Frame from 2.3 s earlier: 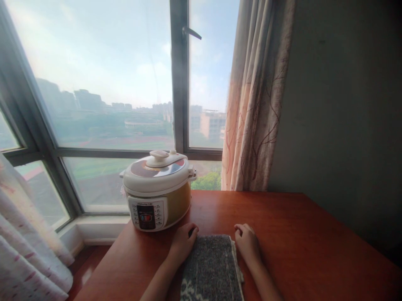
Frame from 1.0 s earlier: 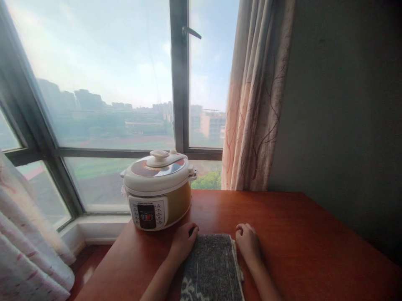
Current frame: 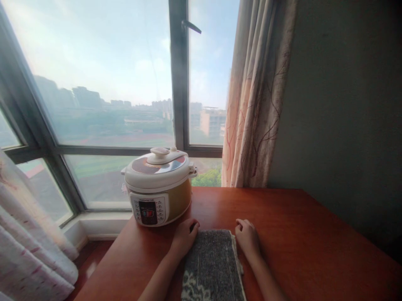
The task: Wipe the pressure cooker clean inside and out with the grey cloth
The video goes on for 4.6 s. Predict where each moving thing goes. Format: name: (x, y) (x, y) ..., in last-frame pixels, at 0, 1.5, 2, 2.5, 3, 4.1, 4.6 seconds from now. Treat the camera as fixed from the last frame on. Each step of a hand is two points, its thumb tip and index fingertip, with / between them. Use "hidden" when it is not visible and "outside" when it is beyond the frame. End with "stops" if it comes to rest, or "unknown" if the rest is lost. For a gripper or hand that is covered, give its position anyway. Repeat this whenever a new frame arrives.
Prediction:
left hand: (198, 224)/(199, 230) (198, 225)/(199, 231) (198, 225)/(199, 230) (198, 225)/(199, 231) (198, 225)/(199, 231) (198, 225)/(199, 231) (194, 219)/(198, 222)

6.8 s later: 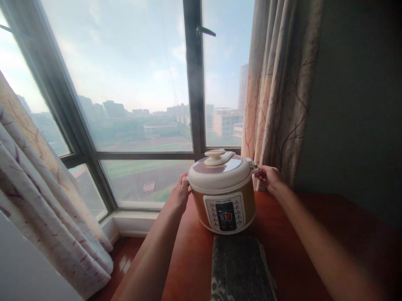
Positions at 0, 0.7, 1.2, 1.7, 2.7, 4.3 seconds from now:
white and gold pressure cooker: (222, 192) (235, 193) (239, 194) stops
left hand: (186, 177)/(190, 173) (201, 174)/(204, 172) (205, 172)/(207, 170) (205, 172)/(207, 170) (213, 199)/(210, 190) (215, 228)/(217, 231)
right hand: (256, 168)/(256, 169) (273, 173)/(274, 174) (277, 178)/(277, 181) (276, 183)/(277, 188) (261, 230)/(258, 239) outside/(223, 261)

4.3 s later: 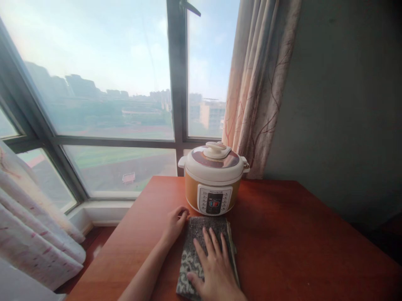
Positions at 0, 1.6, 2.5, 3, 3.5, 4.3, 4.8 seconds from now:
white and gold pressure cooker: (214, 180) (214, 180) (213, 182) (213, 184) (213, 192) stops
grey patterned cloth: (207, 253) hidden (215, 150) (215, 150) (218, 154) (235, 172) (237, 158)

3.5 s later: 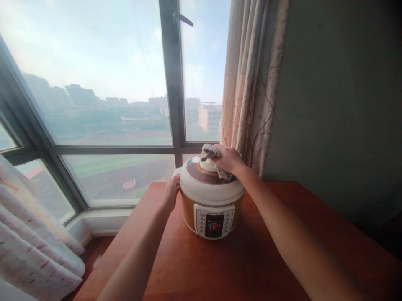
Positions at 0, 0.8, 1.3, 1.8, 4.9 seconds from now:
grey patterned cloth: (216, 159) (233, 177) (234, 162) (233, 167) (232, 177)
right hand: (211, 157)/(211, 151) (229, 196)/(227, 174) (227, 163)/(223, 158) (231, 178)/(225, 161) (231, 189)/(227, 167)

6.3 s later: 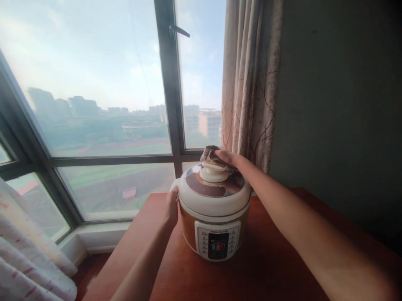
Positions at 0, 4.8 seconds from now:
grey patterned cloth: (214, 156) (243, 164)
right hand: (211, 154)/(210, 157) (236, 159)/(234, 161)

